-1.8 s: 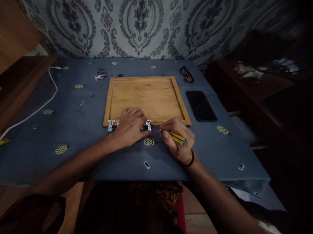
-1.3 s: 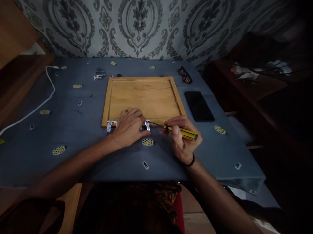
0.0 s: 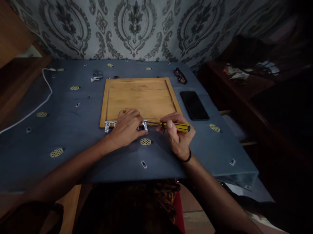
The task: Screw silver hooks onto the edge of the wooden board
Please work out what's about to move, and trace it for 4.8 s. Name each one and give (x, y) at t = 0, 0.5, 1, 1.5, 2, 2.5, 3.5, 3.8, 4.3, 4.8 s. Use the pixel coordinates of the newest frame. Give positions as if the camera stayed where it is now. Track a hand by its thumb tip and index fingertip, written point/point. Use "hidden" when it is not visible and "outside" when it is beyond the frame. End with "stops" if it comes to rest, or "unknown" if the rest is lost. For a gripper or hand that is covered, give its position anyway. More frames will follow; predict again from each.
yellow and black screwdriver: (170, 125) (162, 110) (155, 103) (156, 101) (167, 101) (161, 104) (160, 105) (163, 104) (160, 105) (157, 107)
right hand: (165, 120)/(162, 125) (149, 106)/(155, 113) (145, 108)/(149, 108) (152, 102)/(149, 97) (160, 100)/(163, 102) (153, 105)/(159, 105) (153, 105)/(164, 107) (157, 102)/(168, 105) (150, 107)/(163, 107) (152, 108)/(155, 105)

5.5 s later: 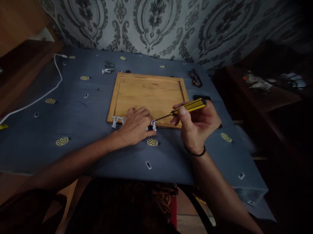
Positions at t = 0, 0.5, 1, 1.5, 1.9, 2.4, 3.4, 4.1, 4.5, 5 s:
yellow and black screwdriver: (182, 109) (176, 110) (166, 103) (174, 105) (174, 104) (173, 106) (186, 104) (174, 108) (174, 109) (183, 106)
right hand: (177, 107)/(182, 111) (169, 109)/(176, 111) (159, 103)/(171, 105) (165, 101)/(177, 107) (166, 101)/(178, 107) (163, 108)/(169, 102) (179, 98)/(187, 108) (161, 109)/(172, 109) (163, 112)/(170, 112) (172, 102)/(180, 109)

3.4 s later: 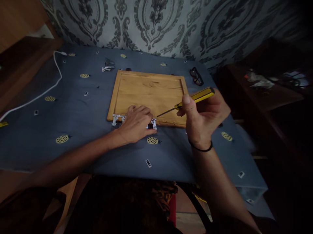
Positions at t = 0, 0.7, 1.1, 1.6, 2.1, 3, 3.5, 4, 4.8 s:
yellow and black screwdriver: (187, 102) (175, 105) (175, 106) (184, 104) (175, 106) (178, 106) (179, 105) (174, 106) (184, 106)
right hand: (180, 95)/(188, 106) (162, 107)/(173, 106) (163, 109)/(171, 110) (173, 99)/(181, 107) (162, 104)/(176, 112) (168, 105)/(180, 110) (165, 103)/(180, 110) (161, 105)/(174, 109) (174, 103)/(177, 107)

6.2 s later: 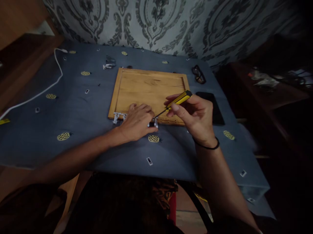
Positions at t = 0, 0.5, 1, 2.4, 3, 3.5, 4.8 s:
yellow and black screwdriver: (175, 103) (191, 101) (180, 102) (180, 103) (176, 103) (184, 104) (178, 104)
right hand: (166, 105)/(167, 102) (179, 97)/(183, 103) (168, 100)/(176, 106) (168, 100)/(176, 107) (163, 106)/(169, 105) (172, 100)/(180, 107) (163, 103)/(174, 106)

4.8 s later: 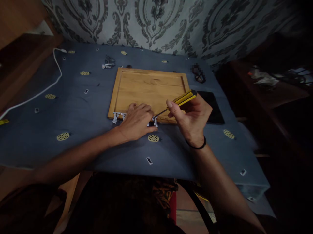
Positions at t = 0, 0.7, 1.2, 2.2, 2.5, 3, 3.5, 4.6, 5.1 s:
yellow and black screwdriver: (178, 103) (177, 106) (184, 102) (180, 102) (177, 103) (175, 101) (182, 103) (176, 101) (182, 103)
right hand: (162, 103)/(173, 105) (163, 106)/(171, 108) (179, 96)/(180, 104) (172, 98)/(174, 105) (164, 102)/(171, 105) (167, 104)/(168, 101) (177, 100)/(181, 106) (164, 102)/(170, 99) (171, 100)/(181, 106)

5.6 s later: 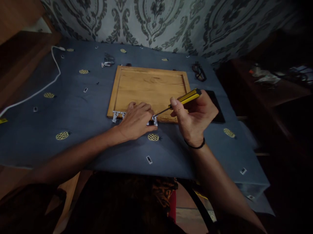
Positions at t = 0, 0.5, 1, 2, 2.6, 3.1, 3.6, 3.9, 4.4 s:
yellow and black screwdriver: (180, 101) (176, 102) (175, 102) (178, 102) (177, 102) (177, 104) (197, 99) (183, 102) (177, 103)
right hand: (166, 100)/(179, 106) (162, 103)/(173, 105) (168, 101)/(167, 102) (172, 99)/(174, 105) (169, 100)/(172, 104) (167, 104)/(168, 104) (196, 93)/(188, 101) (178, 95)/(176, 102) (171, 99)/(170, 104)

